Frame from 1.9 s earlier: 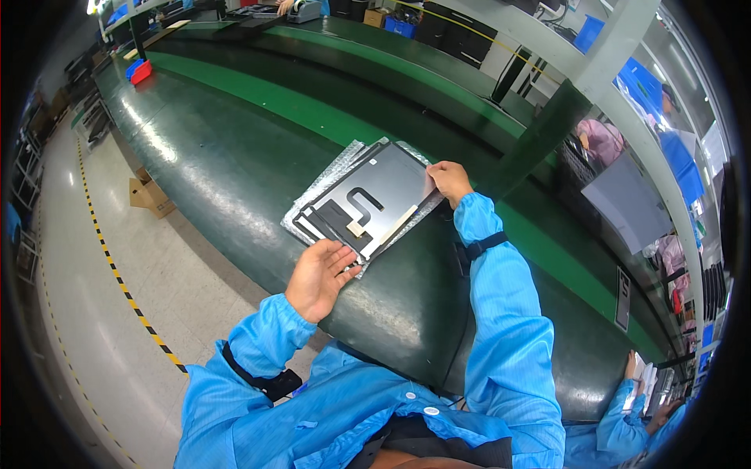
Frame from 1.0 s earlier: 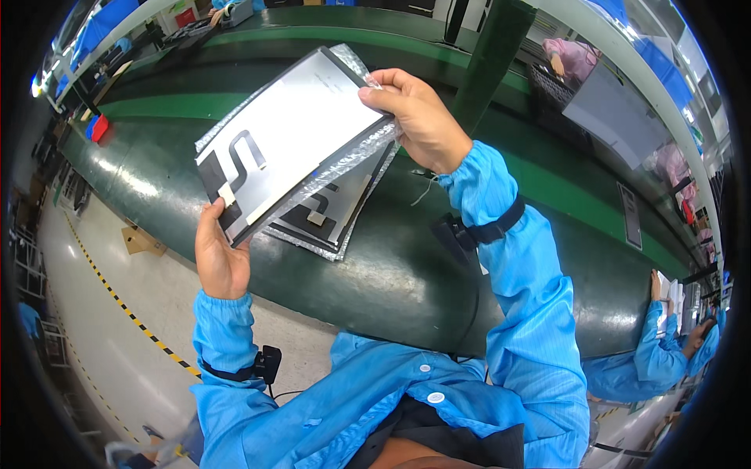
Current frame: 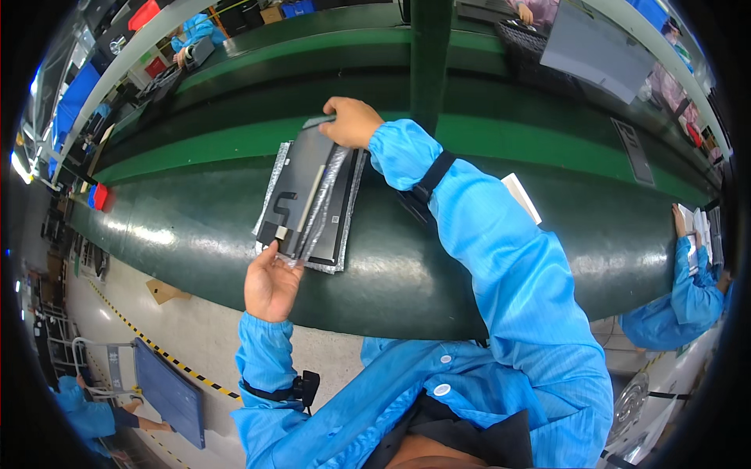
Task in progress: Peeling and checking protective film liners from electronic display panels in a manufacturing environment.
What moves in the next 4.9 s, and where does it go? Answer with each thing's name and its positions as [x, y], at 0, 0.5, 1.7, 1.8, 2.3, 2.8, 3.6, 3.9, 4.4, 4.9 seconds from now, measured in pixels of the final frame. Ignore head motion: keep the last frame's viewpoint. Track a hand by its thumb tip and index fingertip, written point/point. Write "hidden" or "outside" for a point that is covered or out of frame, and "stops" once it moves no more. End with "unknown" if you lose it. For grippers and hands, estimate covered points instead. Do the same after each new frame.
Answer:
silver display panel on bubble wrap: [303, 191] [251, 181] [314, 192] [311, 196] [318, 194] [317, 190] [311, 192] stops
silver display panel on bubble wrap: [634, 151] [634, 151] [634, 151] [634, 151] [634, 151] [634, 151] [634, 151] [634, 151] [634, 151] [610, 143]
white liner sheet with grey tape strips: [522, 199] [522, 199] [522, 199] [522, 199] [522, 199] [522, 199] [489, 211] [488, 211] [504, 215] [504, 215]
left hand: [276, 246]/[284, 238] [223, 250]/[224, 229] [270, 226]/[263, 215] [275, 228]/[263, 217] [280, 200]/[283, 186] [279, 194]/[261, 183] [477, 229]/[471, 245] [409, 187]/[417, 204] [432, 191]/[446, 205] [444, 192]/[457, 203]
right hand: [323, 131]/[330, 115] [289, 120]/[298, 99] [327, 182]/[326, 184] [332, 185]/[334, 186] [345, 197]/[363, 176] [357, 200]/[363, 181] [513, 226]/[526, 196] [515, 216]/[525, 193] [558, 197]/[566, 181] [607, 172]/[616, 168]

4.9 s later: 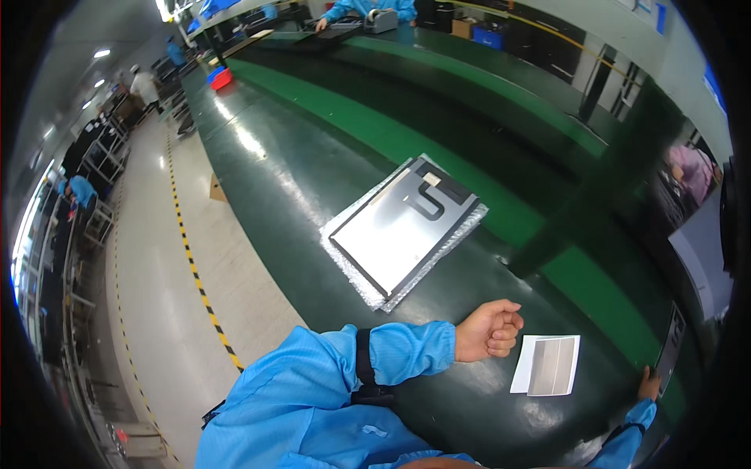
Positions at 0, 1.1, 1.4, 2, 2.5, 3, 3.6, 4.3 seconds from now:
silver display panel on bubble wrap: [670, 349] [671, 332] [672, 344] [626, 393] [594, 413] [582, 390] [553, 357] [552, 368]
white liner sheet with grey tape strips: [546, 365] [546, 365] [546, 365] [546, 365] [551, 361] [544, 365] [521, 372] [502, 395]
left hand: [518, 309]/[520, 328] [513, 313]/[517, 334] [514, 315]/[520, 336] [517, 325]/[513, 334] [536, 351]/[542, 310] [535, 346]/[535, 331] [506, 343]/[511, 327] [498, 370]/[509, 342]
right hand: [649, 374]/[658, 374] [651, 373]/[658, 366] [652, 381]/[655, 378] [584, 424]/[599, 404] [580, 425]/[597, 420] [592, 398]/[608, 392] [569, 345]/[580, 329] [518, 394]/[522, 384]

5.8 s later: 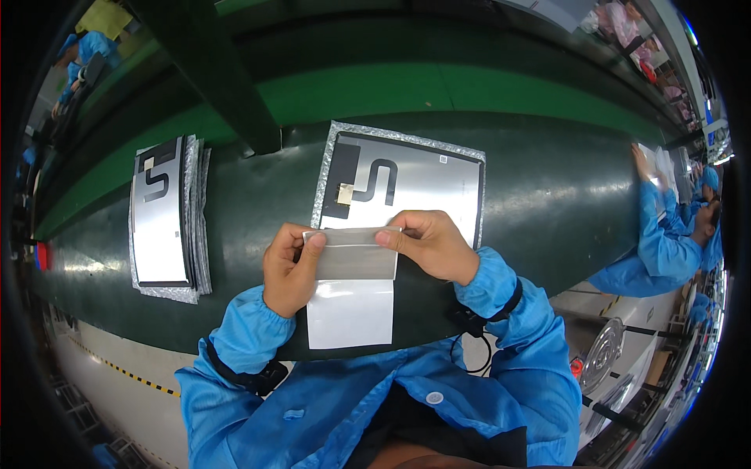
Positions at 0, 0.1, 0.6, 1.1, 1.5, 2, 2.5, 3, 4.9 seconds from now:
white liner sheet with grey tape strips: [352, 281] [351, 281] [349, 282] [355, 306] [356, 306] [356, 311] [345, 318] [308, 324] [365, 338]
left hand: [321, 239]/[319, 243] [318, 239]/[317, 244] [333, 246]/[328, 231] [357, 265]/[360, 254] [363, 270]/[365, 261] [366, 272]/[367, 263] [363, 260]/[366, 253] [322, 241]/[336, 243] [328, 262]/[325, 257]
right hand: [380, 238]/[383, 247] [378, 238]/[385, 249] [381, 232]/[389, 249] [382, 252]/[380, 230] [370, 265]/[369, 245] [372, 266]/[370, 240] [386, 255]/[387, 240] [445, 220]/[448, 196] [359, 263]/[358, 253]

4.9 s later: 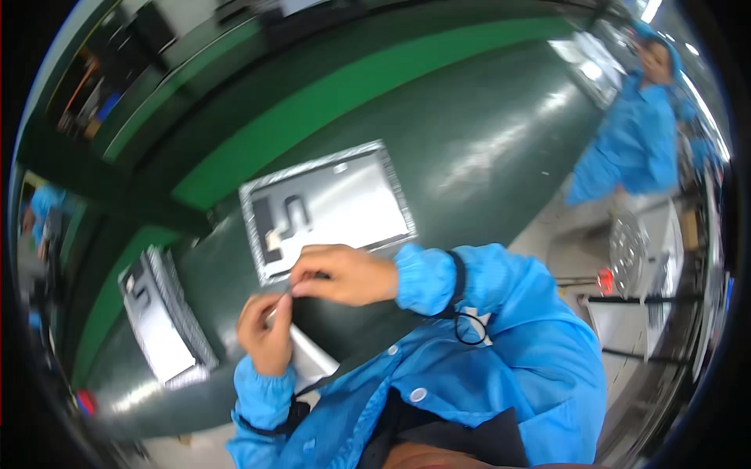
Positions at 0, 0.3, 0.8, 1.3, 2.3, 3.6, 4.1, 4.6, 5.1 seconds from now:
white liner sheet with grey tape strips: [307, 355] [291, 352] [305, 376] stops
left hand: [283, 306]/[279, 303] [288, 304]/[252, 276] [315, 310]/[296, 294] [326, 317]/[322, 308] [330, 315]/[327, 310] [352, 334]/[340, 322] [350, 333]/[337, 320] [352, 334]/[339, 319] [355, 333]/[343, 317]
right hand: [300, 296]/[298, 288] [311, 260]/[313, 254] [327, 270]/[332, 261] [340, 283]/[349, 276] [338, 305]/[336, 292] [344, 284]/[351, 280] stops

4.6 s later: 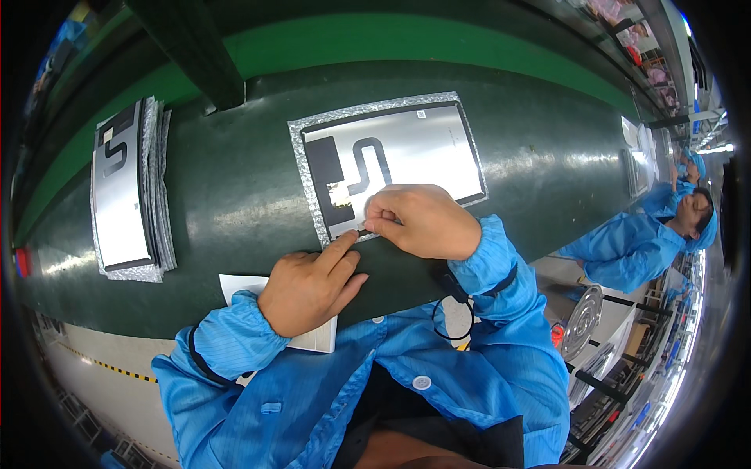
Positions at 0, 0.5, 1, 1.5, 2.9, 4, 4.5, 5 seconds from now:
right hand: [377, 227]/[382, 225] [378, 228]/[381, 226] [391, 222]/[403, 198] [429, 212]/[428, 207] [426, 213]/[423, 204] [425, 214]/[427, 199] [431, 209]/[431, 198] [404, 252]/[427, 207]

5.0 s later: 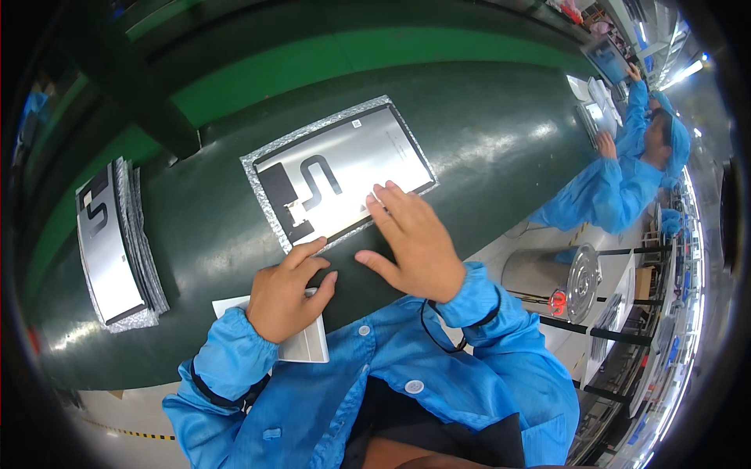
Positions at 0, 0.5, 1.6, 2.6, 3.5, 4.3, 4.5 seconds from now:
silver display panel on bubble wrap: [340, 176] [340, 176] [340, 176] [351, 200] [100, 246] [111, 242] [111, 242]
white liner sheet with grey tape strips: [290, 337] [294, 326] [293, 339] [316, 317] [243, 410] [209, 341] [218, 303]
left hand: [332, 283]/[325, 272] [310, 258]/[312, 245] [326, 275]/[318, 261] [346, 256]/[363, 255] [217, 354]/[240, 347] [212, 250]/[233, 267] [217, 204]/[253, 224]
right hand: [368, 252]/[379, 205] [319, 296]/[325, 239] [396, 234]/[410, 195] [386, 161]/[411, 157] [115, 227]/[122, 228] [244, 234]/[252, 242] [252, 202]/[257, 213]

